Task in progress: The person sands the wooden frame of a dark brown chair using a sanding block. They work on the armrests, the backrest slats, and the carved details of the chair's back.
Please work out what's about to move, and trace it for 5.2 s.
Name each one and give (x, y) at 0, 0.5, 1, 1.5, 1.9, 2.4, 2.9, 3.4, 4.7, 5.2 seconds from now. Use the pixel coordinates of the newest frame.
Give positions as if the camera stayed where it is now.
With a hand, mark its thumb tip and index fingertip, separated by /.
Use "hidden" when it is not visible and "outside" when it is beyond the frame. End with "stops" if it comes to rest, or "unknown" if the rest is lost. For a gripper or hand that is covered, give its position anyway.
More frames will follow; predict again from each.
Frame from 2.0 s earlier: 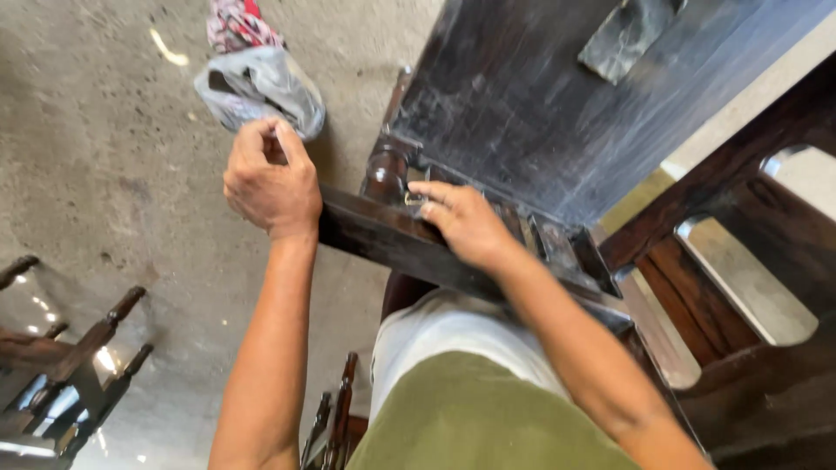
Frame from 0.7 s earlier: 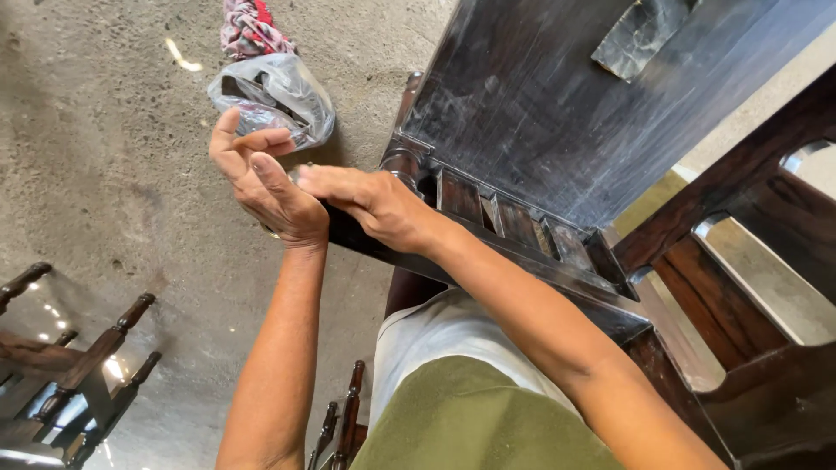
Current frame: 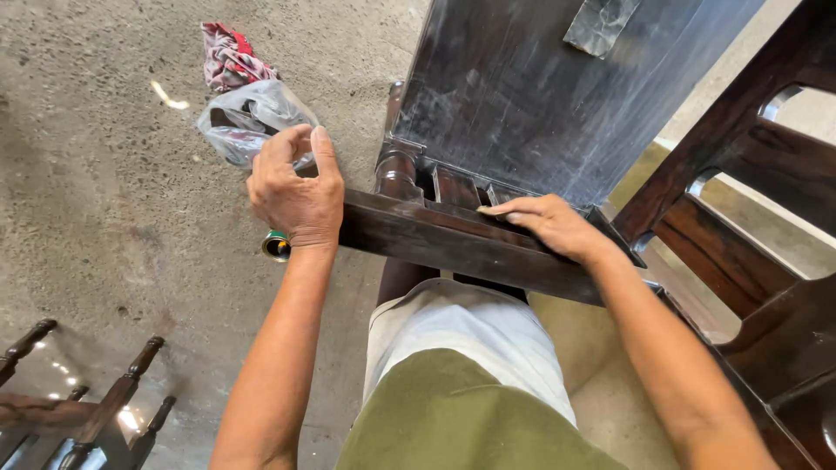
folded gray sandpaper with yellow sanding pad: (489, 211) (442, 192) (466, 224) (479, 223) (397, 209) (387, 164) (364, 171) (451, 177) (426, 174) (426, 164)
left hand: (319, 135)/(306, 135) (308, 133)/(302, 136) (304, 135)/(300, 142) (304, 132)/(301, 137) (308, 133)/(303, 136) (314, 131)/(308, 134) (305, 133)/(300, 136) stops
right hand: (506, 224)/(485, 213) (466, 205)/(446, 198) (480, 242)/(462, 227) (490, 244)/(467, 226) (415, 221)/(392, 204) (403, 176)/(383, 165) (379, 173)/(362, 173) (452, 167)/(437, 162) (440, 183)/(423, 172) (454, 176)/(434, 165)

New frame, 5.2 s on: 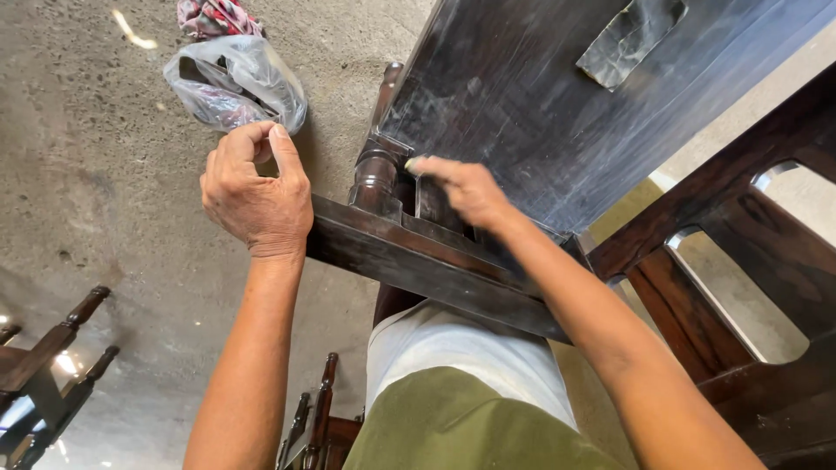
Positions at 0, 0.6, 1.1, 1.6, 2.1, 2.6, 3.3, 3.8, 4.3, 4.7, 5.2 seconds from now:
folded gray sandpaper with yellow sanding pad: (414, 167) (419, 196) (421, 221) (439, 228) (502, 252) (489, 246) (475, 202) (482, 206) (475, 203) (496, 211) (495, 210)
right hand: (441, 185)/(422, 169) (442, 221)/(424, 207) (449, 238)/(426, 224) (473, 247)/(449, 233) (523, 269)/(502, 256) (511, 260)/(492, 246) (490, 220)/(476, 208) (495, 217)/(482, 205) (488, 217)/(474, 208) (507, 225)/(495, 215) (508, 227)/(497, 217)

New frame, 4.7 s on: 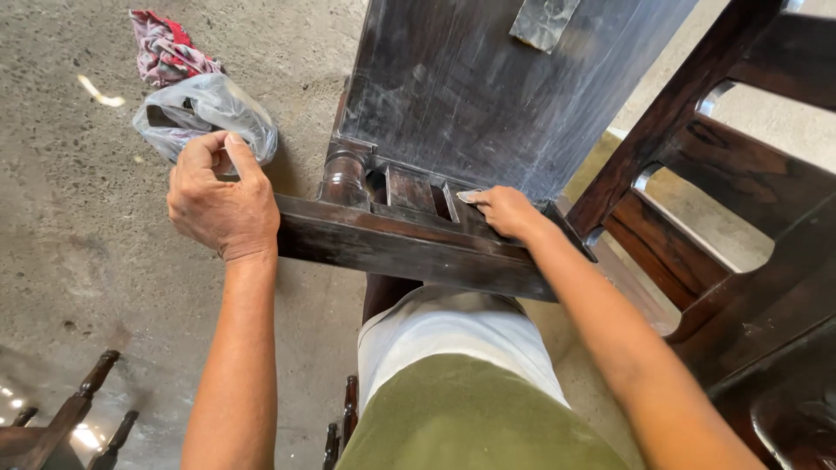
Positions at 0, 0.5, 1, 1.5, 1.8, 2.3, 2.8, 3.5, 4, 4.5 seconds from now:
folded gray sandpaper with yellow sanding pad: (468, 197) (467, 196) (461, 232) (454, 238) (478, 244) (451, 236) (423, 226) (527, 248) (470, 240) (508, 229)
right hand: (480, 208)/(467, 201) (482, 210)/(470, 203) (482, 245)/(465, 228) (470, 256)/(458, 236) (490, 262)/(477, 243) (466, 254)/(448, 235) (432, 245)/(416, 227) (539, 266)/(529, 252) (484, 251)/(469, 234) (518, 233)/(508, 222)

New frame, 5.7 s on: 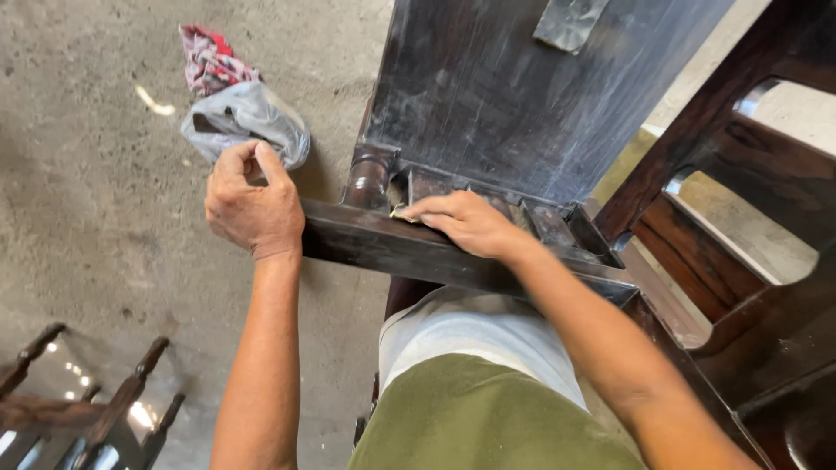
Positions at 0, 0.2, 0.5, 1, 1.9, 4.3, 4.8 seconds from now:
folded gray sandpaper with yellow sanding pad: (404, 213) (458, 224) (562, 250) (565, 245) (424, 199) (299, 263) (231, 256)
left hand: (263, 148)/(261, 152) (261, 145)/(258, 152) (260, 150)/(257, 152) (292, 197)/(265, 176) (363, 290)/(340, 224) (309, 414)/(293, 396) unknown
right hand: (432, 223)/(413, 218) (483, 229)/(465, 225) (569, 252)/(556, 246) (562, 247)/(548, 239) (447, 210)/(429, 201) (323, 278)/(295, 260) (284, 287)/(231, 267)

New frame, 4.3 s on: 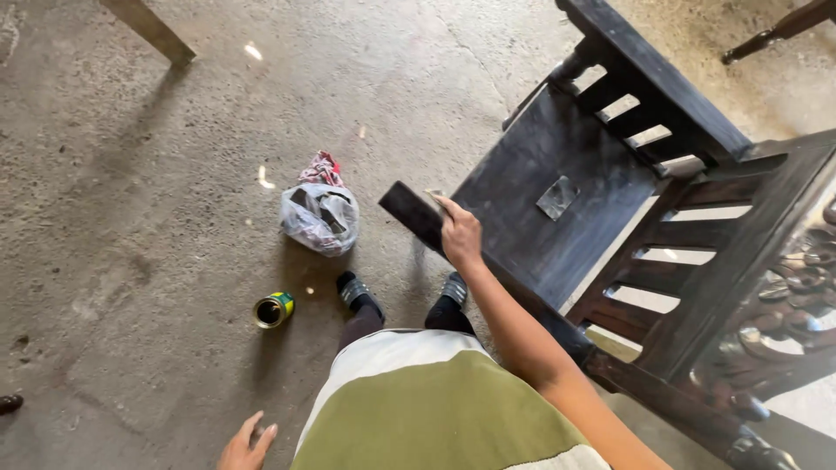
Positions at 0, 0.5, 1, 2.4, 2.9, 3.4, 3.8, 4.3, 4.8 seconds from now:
folded gray sandpaper with yellow sanding pad: (438, 200) (395, 189) (401, 194) (503, 245) (539, 262) (528, 250) (487, 233) (684, 264) (642, 267)
right hand: (443, 214)/(435, 198) (400, 228)/(393, 194) (411, 237)/(402, 198) (459, 247)/(501, 244) (501, 239)/(536, 259) (500, 220)/(527, 248) (475, 215)/(492, 235) (659, 255)/(687, 265) (628, 253)/(647, 259)

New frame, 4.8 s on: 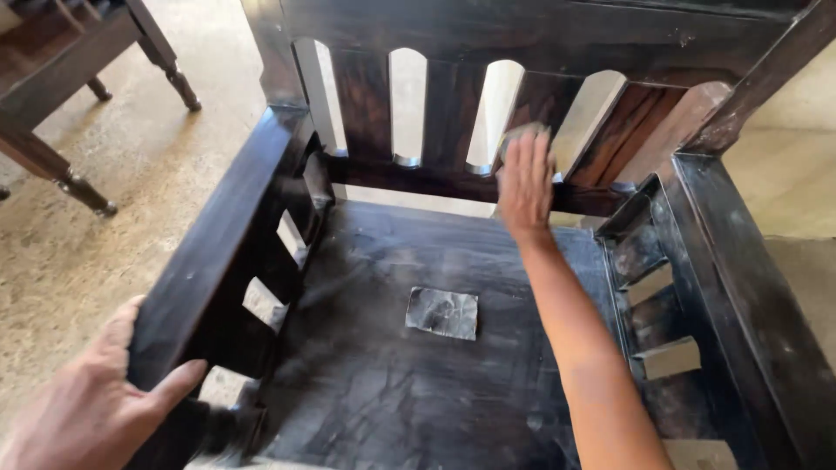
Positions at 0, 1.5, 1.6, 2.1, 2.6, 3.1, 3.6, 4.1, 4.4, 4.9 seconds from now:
folded gray sandpaper with yellow sanding pad: (525, 141) (434, 21) outside (454, 3) outside outside outside outside outside outside
left hand: (199, 366)/(130, 301) (221, 322)/(163, 300) (223, 318)/(154, 295) (217, 303)/(149, 294) (215, 308)/(151, 304) (216, 307)/(155, 294) (216, 306)/(149, 279) (215, 308)/(158, 291) (219, 310)/(165, 292) (213, 307)/(155, 284)
right hand: (501, 171)/(515, 139) (432, 92)/(429, 17) (497, 79)/(520, 26) (459, 70)/(448, 7) (430, 12)/outside (401, 6)/outside (424, 2)/outside outside outside outside

